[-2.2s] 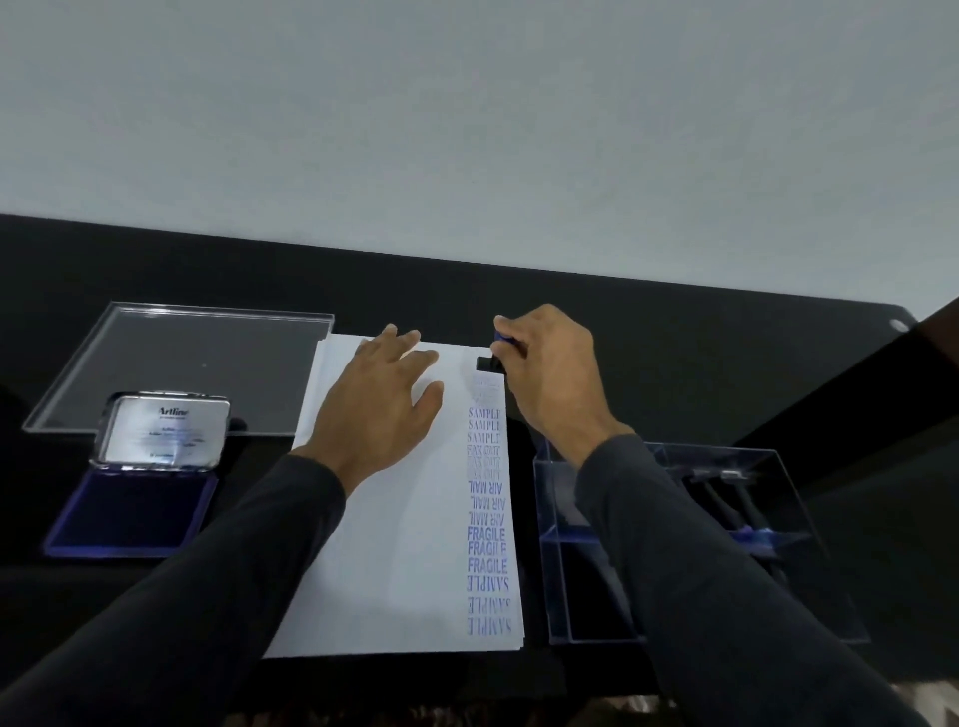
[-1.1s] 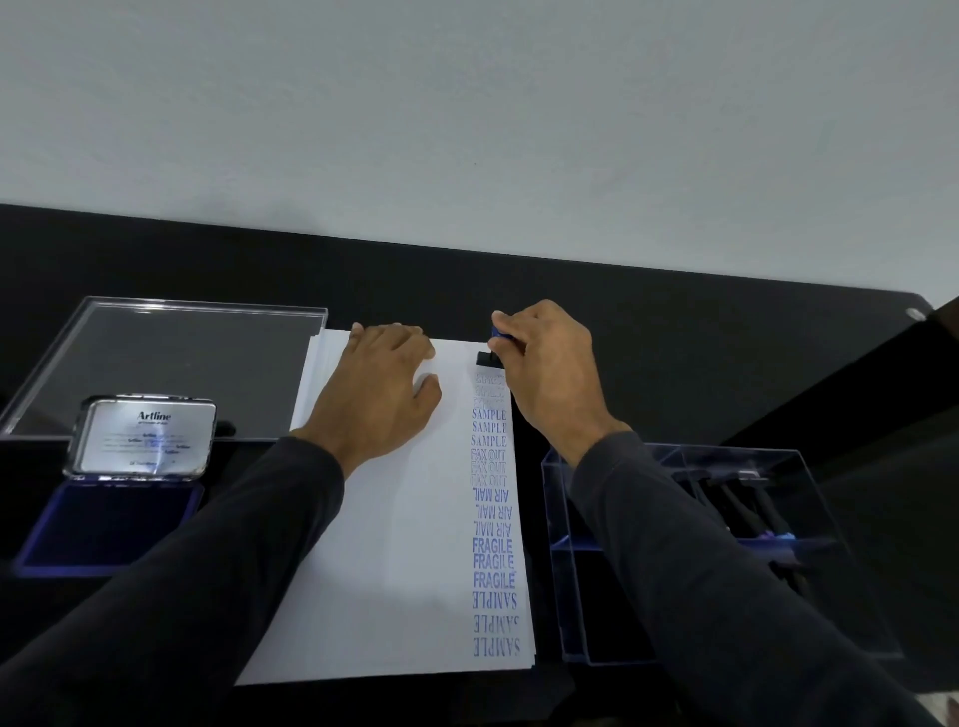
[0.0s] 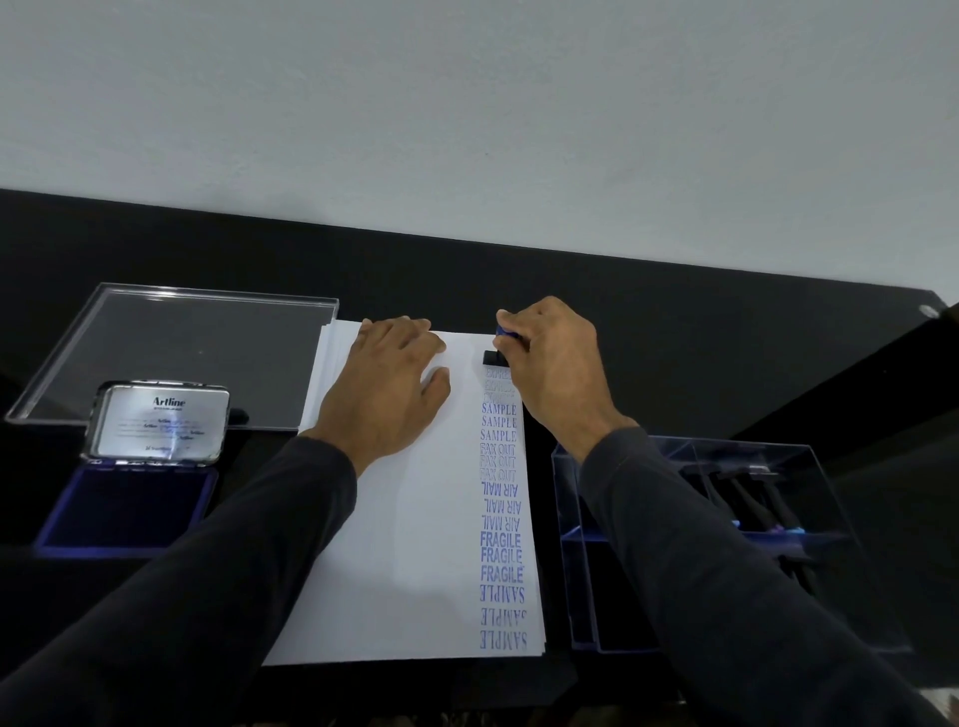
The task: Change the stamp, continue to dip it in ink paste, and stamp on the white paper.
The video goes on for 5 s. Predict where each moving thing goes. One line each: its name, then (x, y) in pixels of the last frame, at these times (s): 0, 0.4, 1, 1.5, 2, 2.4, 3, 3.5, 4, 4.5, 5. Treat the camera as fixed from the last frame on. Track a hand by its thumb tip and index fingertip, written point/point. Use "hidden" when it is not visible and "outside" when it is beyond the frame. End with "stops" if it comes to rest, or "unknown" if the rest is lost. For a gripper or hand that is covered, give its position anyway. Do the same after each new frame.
black rubber stamp with blue cap: (501, 348) (502, 349) (503, 349) (502, 350) (501, 351) (502, 350) (503, 349) (503, 349) (531, 337) (548, 336) (550, 338)
right hand: (500, 331)/(503, 313) (509, 331)/(507, 322) (508, 332)/(505, 320) (507, 335)/(507, 327) (505, 336)/(507, 325) (507, 330)/(506, 319) (505, 333)/(507, 317) (506, 331)/(508, 316) (560, 318)/(559, 308) (571, 345)/(567, 329) (575, 347)/(571, 331)

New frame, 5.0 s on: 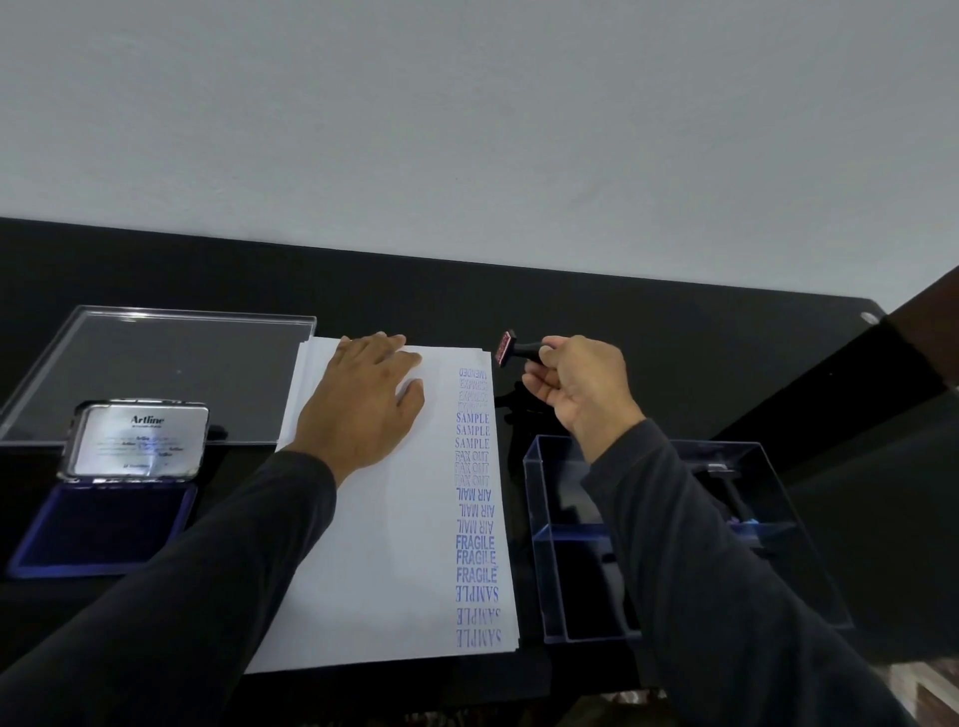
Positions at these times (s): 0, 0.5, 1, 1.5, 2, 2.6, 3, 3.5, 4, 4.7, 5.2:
black rubber stamp with blue cap: (520, 349) (516, 351) (513, 348) (416, 352) (195, 424) (27, 524) (36, 542) (46, 542) stops
left hand: (418, 381)/(411, 357) (414, 387)/(404, 356) (413, 399)/(394, 363) (300, 423)/(284, 376) (30, 528)/(11, 469) outside outside stops
right hand: (544, 357)/(539, 342) (539, 358)/(536, 342) (538, 355)/(535, 337) (448, 357)/(442, 342) (243, 420)/(224, 400) (51, 518)/(6, 495) (48, 535)/(27, 510) (52, 530)/(36, 509) (46, 526)/(34, 507) (48, 529)/(34, 497) (48, 520)/(31, 497)

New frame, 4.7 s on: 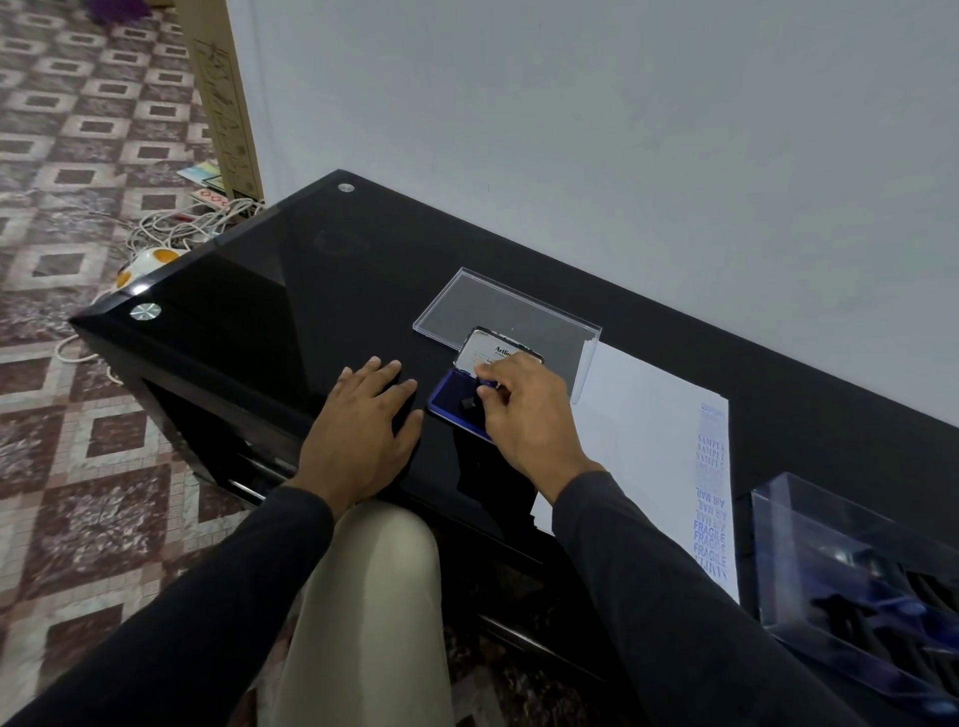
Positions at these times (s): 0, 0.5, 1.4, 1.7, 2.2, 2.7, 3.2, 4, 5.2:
black rubber stamp with blue cap: (478, 391) (475, 391) (476, 392) (479, 394) (477, 392) (477, 393) (479, 391) (695, 404) (732, 391)
left hand: (417, 409)/(410, 379) (418, 410)/(410, 377) (417, 410)/(409, 377) (417, 412)/(410, 378) (418, 410)/(411, 377) (418, 410)/(410, 378) (419, 402)/(413, 368) (611, 401)/(605, 368) (681, 399)/(663, 382)
right hand: (486, 386)/(480, 365) (485, 381)/(476, 365) (484, 384)/(478, 365) (487, 389)/(483, 372) (486, 384)/(479, 368) (483, 384)/(480, 365) (489, 391)/(480, 362) (700, 398)/(704, 375) (739, 384)/(742, 368)

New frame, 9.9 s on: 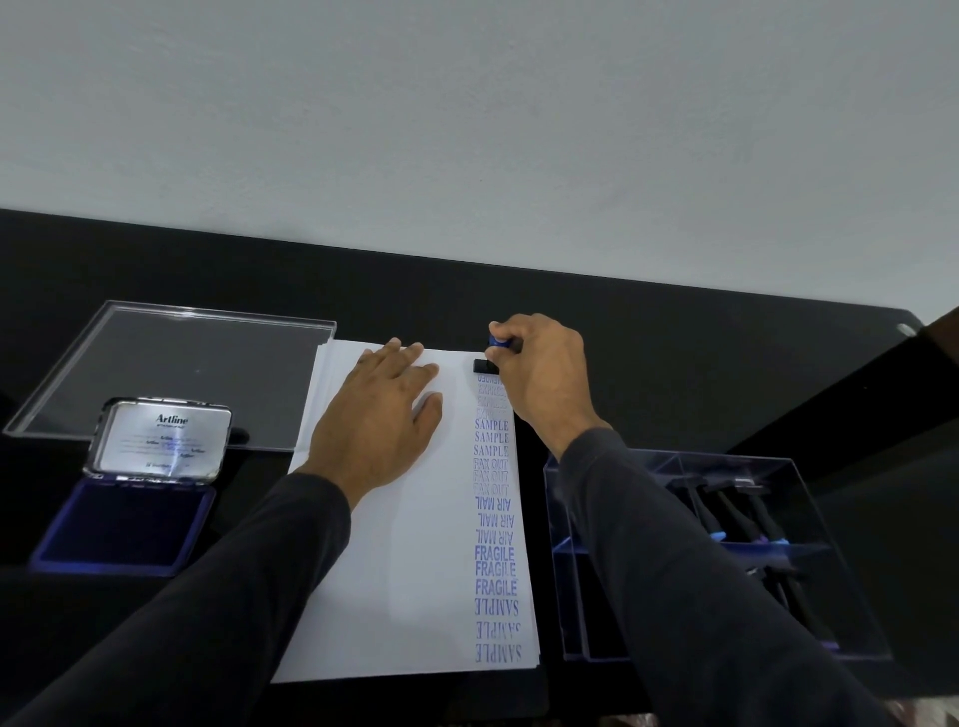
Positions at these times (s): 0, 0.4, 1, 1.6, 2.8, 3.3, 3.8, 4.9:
black rubber stamp with blue cap: (491, 355) (491, 356) (528, 349) (528, 352) (342, 398) (136, 485) (65, 519) (89, 529)
left hand: (438, 389)/(429, 357) (439, 389)/(430, 358) (437, 389)/(430, 356) (439, 390)/(430, 357) (204, 472)/(198, 424) (26, 568)/(5, 501) (35, 579)/(17, 520) (38, 577)/(17, 515)
right hand: (494, 344)/(495, 334) (494, 343)/(496, 331) (553, 353)/(550, 338) (553, 362)/(548, 345) (378, 397)/(365, 379) (190, 466)/(164, 442) (79, 507)/(51, 475) (99, 524)/(77, 500)

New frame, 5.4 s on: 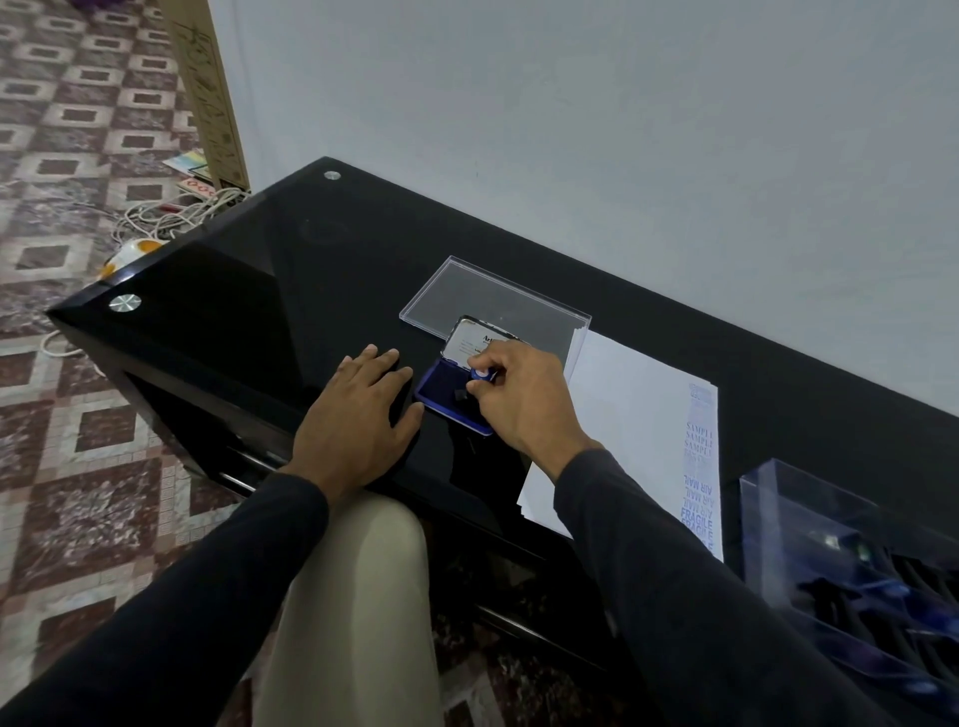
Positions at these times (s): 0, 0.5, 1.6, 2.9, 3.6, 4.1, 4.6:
black rubber stamp with blue cap: (472, 382) (472, 381) (471, 382) (471, 385) (528, 376) (664, 396) (728, 373)
left hand: (418, 403)/(405, 364) (418, 403)/(404, 368) (418, 404)/(405, 368) (418, 403)/(404, 366) (454, 394)/(443, 351) (587, 404)/(580, 365) (653, 390)/(645, 361)
right hand: (478, 382)/(474, 366) (480, 376)/(473, 359) (475, 375)/(474, 356) (473, 381)/(473, 362) (526, 373)/(527, 350) (669, 390)/(673, 372) (728, 367)/(735, 353)

